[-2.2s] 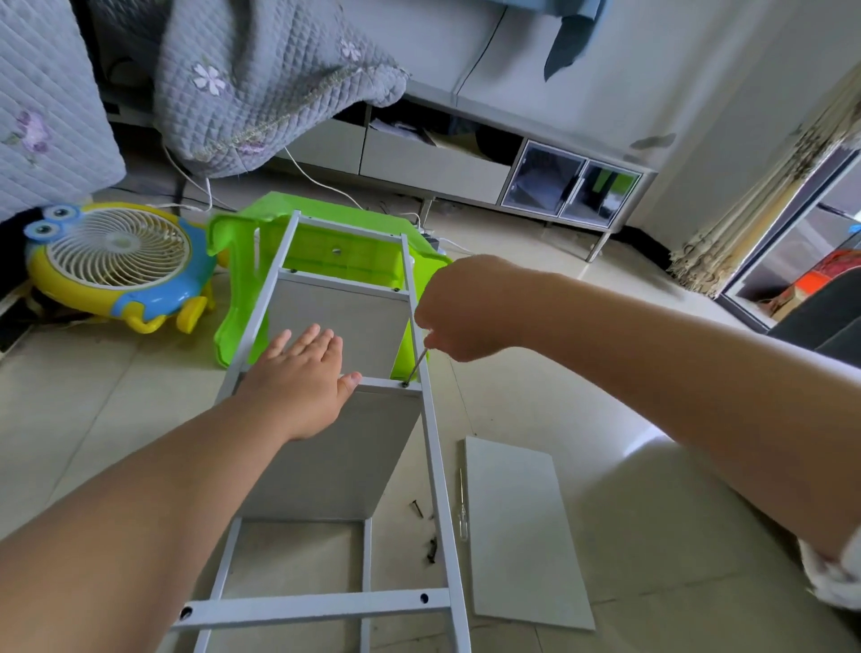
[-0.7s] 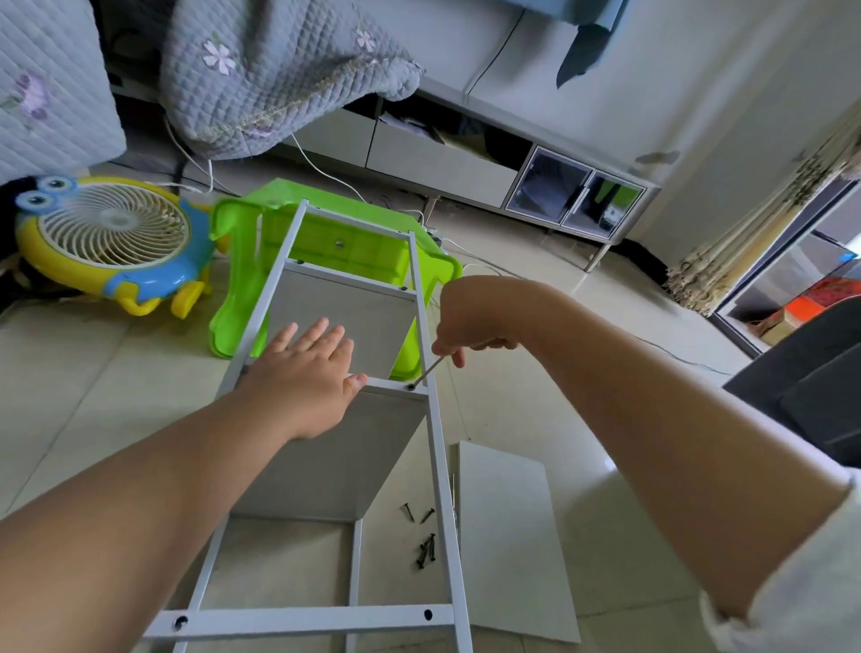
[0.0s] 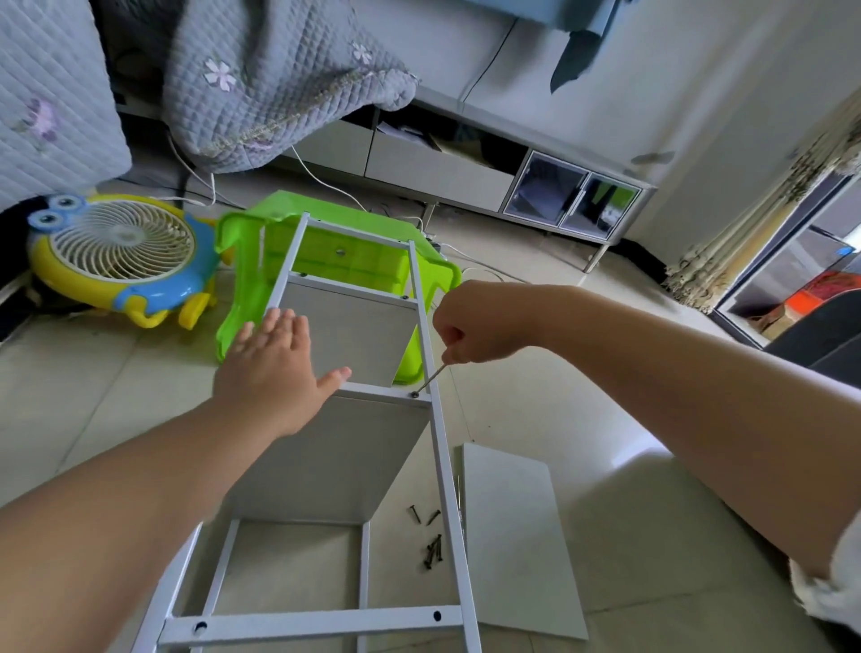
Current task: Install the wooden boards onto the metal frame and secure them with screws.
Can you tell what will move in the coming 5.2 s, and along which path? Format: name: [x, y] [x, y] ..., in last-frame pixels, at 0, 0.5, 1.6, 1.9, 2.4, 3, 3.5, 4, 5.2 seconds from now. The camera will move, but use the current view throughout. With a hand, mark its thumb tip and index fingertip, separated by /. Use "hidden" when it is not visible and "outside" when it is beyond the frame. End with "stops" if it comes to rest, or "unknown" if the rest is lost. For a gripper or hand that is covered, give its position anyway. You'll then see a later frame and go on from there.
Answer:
clear-handled screwdriver: [439, 372] [428, 378] [431, 376] [432, 372] [435, 365] [465, 364] [466, 600] [436, 592] [434, 621]
white metal shelf frame with boards: [344, 423] [339, 417] [342, 415] [341, 415] [341, 415] [343, 411] [331, 412] [329, 414] [340, 412]
left hand: [340, 356]/[298, 305] [326, 359]/[270, 307] [328, 355]/[271, 305] [326, 357]/[268, 306] [327, 354]/[271, 304] [339, 376]/[327, 345] [406, 395]/[401, 360] [384, 388]/[376, 367] [284, 376]/[278, 349]
right hand: [438, 349]/[468, 345] [432, 355]/[459, 348] [441, 339]/[456, 354] [424, 348]/[452, 351] [446, 339]/[468, 361] [479, 338]/[490, 353] [480, 605]/[473, 606] [434, 602]/[436, 609] [473, 392]/[468, 386]

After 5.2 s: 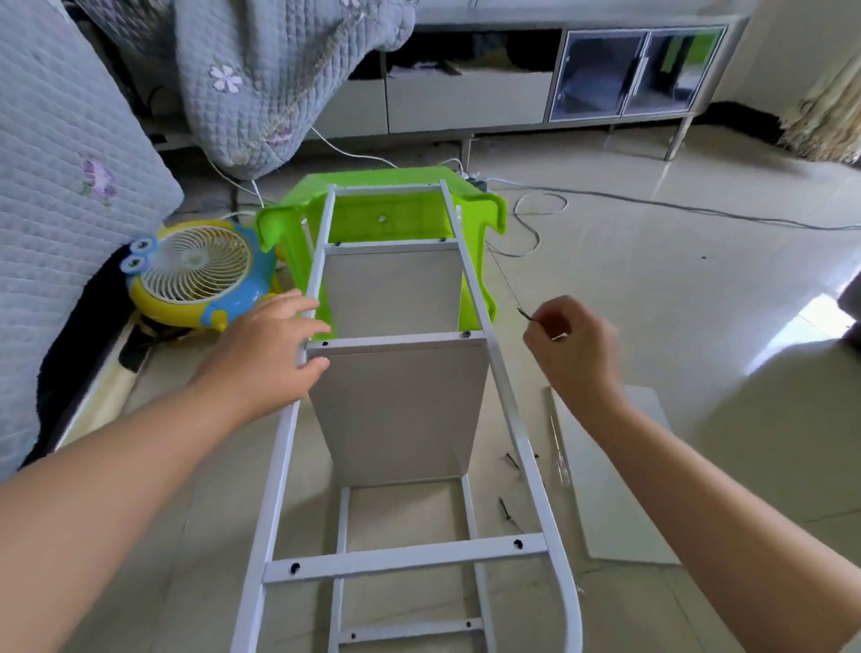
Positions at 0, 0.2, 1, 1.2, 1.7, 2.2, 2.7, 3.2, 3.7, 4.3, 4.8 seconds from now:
clear-handled screwdriver: [543, 562] [543, 568] [543, 568] [543, 568] [543, 568] [543, 568] [543, 568] [543, 568] [543, 568] [537, 544] [579, 416]
white metal shelf frame with boards: [400, 377] [401, 370] [400, 375] [403, 375] [386, 371] [381, 374] [382, 373] [389, 374] [394, 377] [399, 376] [404, 374]
black screw: [526, 315] [437, 277] [366, 303] [369, 311] [320, 329] [323, 334] [322, 337] [319, 336] [324, 327] stops
left hand: [334, 353]/[326, 329] [323, 342]/[328, 329] [306, 337]/[311, 328] [307, 340]/[312, 326] [304, 338]/[316, 303] [301, 341]/[308, 305] [305, 344]/[308, 305] [305, 346]/[308, 305] [305, 346]/[295, 278] [401, 360]/[403, 304] [390, 346]/[384, 287]
right hand: [536, 327]/[529, 321] [457, 282]/[445, 280] [385, 290]/[374, 291] [386, 297]/[373, 296] [338, 321]/[326, 329] [343, 319]/[330, 332] [337, 334]/[320, 342] [343, 335]/[324, 345] [431, 301]/[417, 292] [560, 566]/[556, 562] [592, 419]/[583, 420]

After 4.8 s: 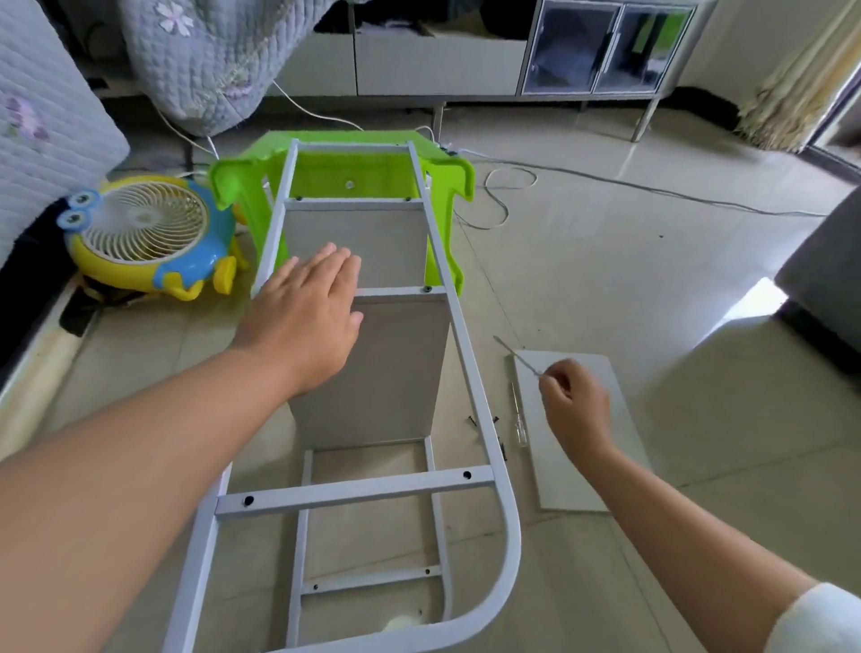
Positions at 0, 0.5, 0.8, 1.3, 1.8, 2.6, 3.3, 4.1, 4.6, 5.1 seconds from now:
clear-handled screwdriver: [533, 369] [252, 184] [73, 165] [36, 198] [8, 191] [9, 179] [8, 193] [23, 169] [51, 173] [81, 167]
left hand: [351, 301]/[346, 242] [278, 297]/[265, 270] [290, 310]/[265, 266] [289, 311]/[265, 266] [285, 309]/[263, 265] [284, 310]/[261, 264] [285, 310]/[261, 264] [279, 309]/[258, 265] stops
right hand: [548, 378]/[540, 379] [324, 194]/[327, 195] [266, 149]/[290, 159] [276, 177]/[277, 191] [280, 169]/[279, 183] [288, 160]/[286, 178] [265, 184]/[292, 202] [221, 163]/[256, 181] [222, 151]/[244, 174] [250, 162]/[267, 182]

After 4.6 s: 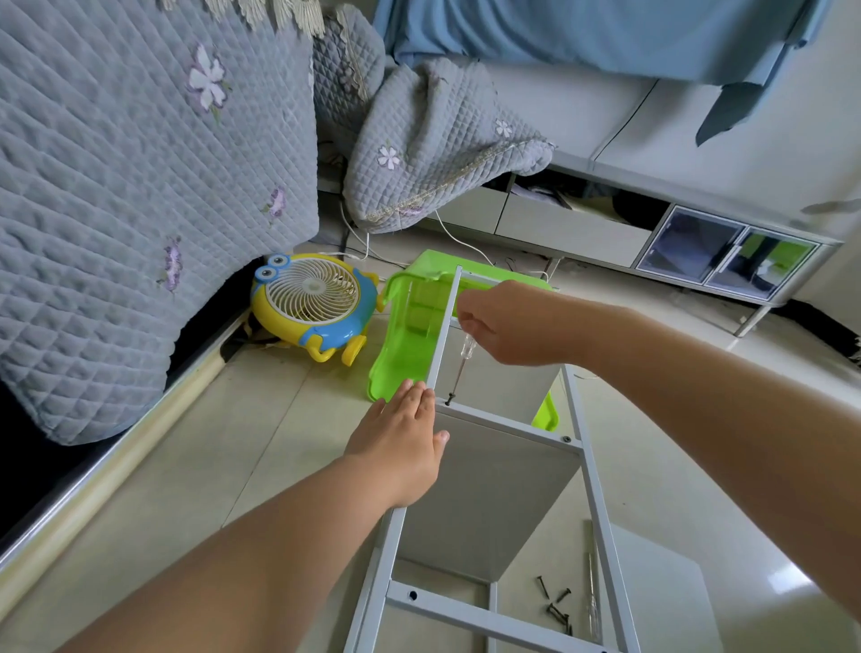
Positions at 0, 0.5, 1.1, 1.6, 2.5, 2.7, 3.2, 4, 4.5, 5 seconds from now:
clear-handled screwdriver: [467, 351] [479, 355] [480, 358] [478, 362] [477, 357] [476, 358] [480, 361] [473, 381] [465, 383] [473, 370]
right hand: [467, 303]/[468, 318] [482, 315]/[483, 329] [465, 323]/[517, 339] [461, 326]/[501, 341] [464, 324]/[505, 345] [467, 335]/[476, 333] [479, 343]/[486, 340] [475, 360]/[484, 363] [464, 368]/[494, 377] [476, 359]/[491, 370]

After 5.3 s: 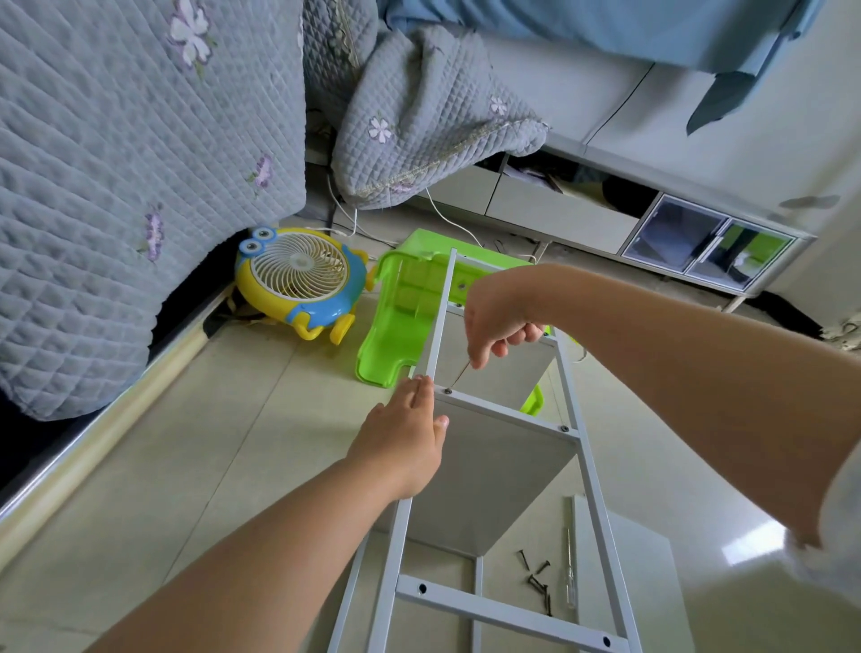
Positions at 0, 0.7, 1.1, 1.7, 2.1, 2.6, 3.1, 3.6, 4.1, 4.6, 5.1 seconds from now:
clear-handled screwdriver: [470, 362] [477, 363] [539, 351] [618, 402] [618, 398] [616, 398] [598, 384] [592, 397] [599, 393] [609, 389] [607, 357]
black screw: [564, 428] [564, 428] [564, 428] [573, 420] [572, 420] [571, 420] [568, 421] [570, 424] [575, 432] [583, 424] [575, 429]
left hand: [443, 407]/[429, 365] [439, 404]/[429, 362] [451, 413]/[455, 362] [473, 432]/[434, 408] [452, 459]/[427, 417] [442, 462]/[422, 416] [483, 423]/[473, 364] [486, 426]/[477, 367] [487, 402]/[462, 396] [465, 390]/[456, 381] [466, 369]/[441, 371]
right hand: [475, 361]/[490, 352] [484, 355]/[491, 368] [554, 340]/[574, 353] [621, 391]/[604, 388] [627, 390]/[613, 390] [617, 393]/[604, 392] [600, 373]/[594, 380] [594, 370]/[602, 376] [587, 366]/[621, 371] [610, 357]/[639, 376] [628, 354]/[612, 369]

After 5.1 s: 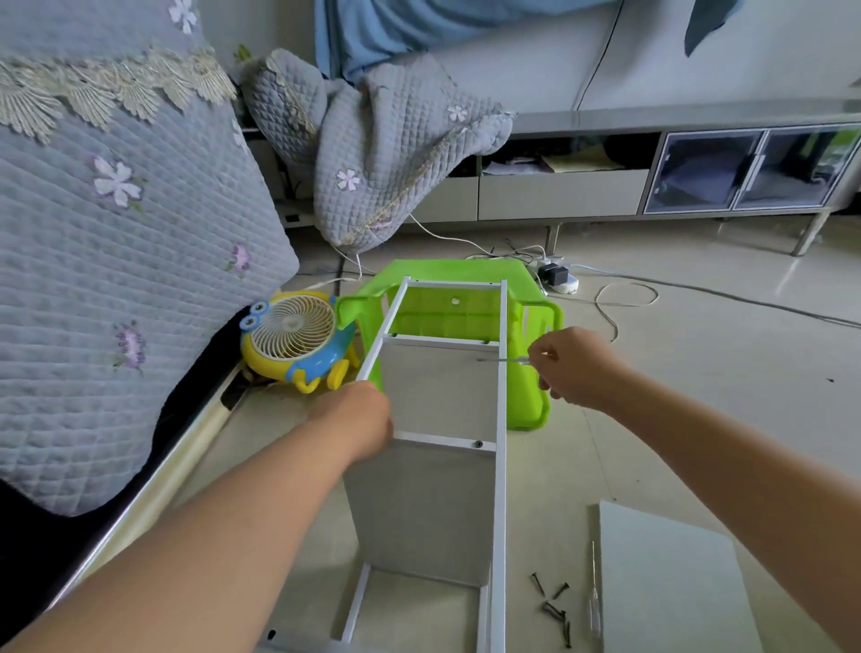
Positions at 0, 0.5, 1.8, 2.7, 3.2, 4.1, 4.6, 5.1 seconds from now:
clear-handled screwdriver: [521, 359] [487, 386] [494, 315] [495, 313] [490, 310] [484, 311] [489, 318] [409, 293]
white metal shelf frame with boards: [420, 469] [419, 462] [437, 493] [440, 490] [438, 487] [440, 487] [443, 509] [452, 462]
black screw: [487, 342] [487, 342] [487, 342] [476, 348] [477, 348] [474, 348] [474, 361] [466, 338]
left hand: [382, 405]/[368, 410] [415, 375]/[399, 376] [412, 340]/[399, 331] [412, 337]/[395, 314] [406, 333]/[396, 313] [406, 334]/[395, 312] [391, 343]/[398, 323] [383, 336]/[393, 319]
right hand: [538, 353]/[533, 371] [497, 373]/[497, 383] [497, 282]/[505, 299] [490, 293]/[500, 304] [489, 288]/[490, 294] [482, 288]/[480, 288] [488, 288]/[491, 297] [410, 275]/[409, 279]

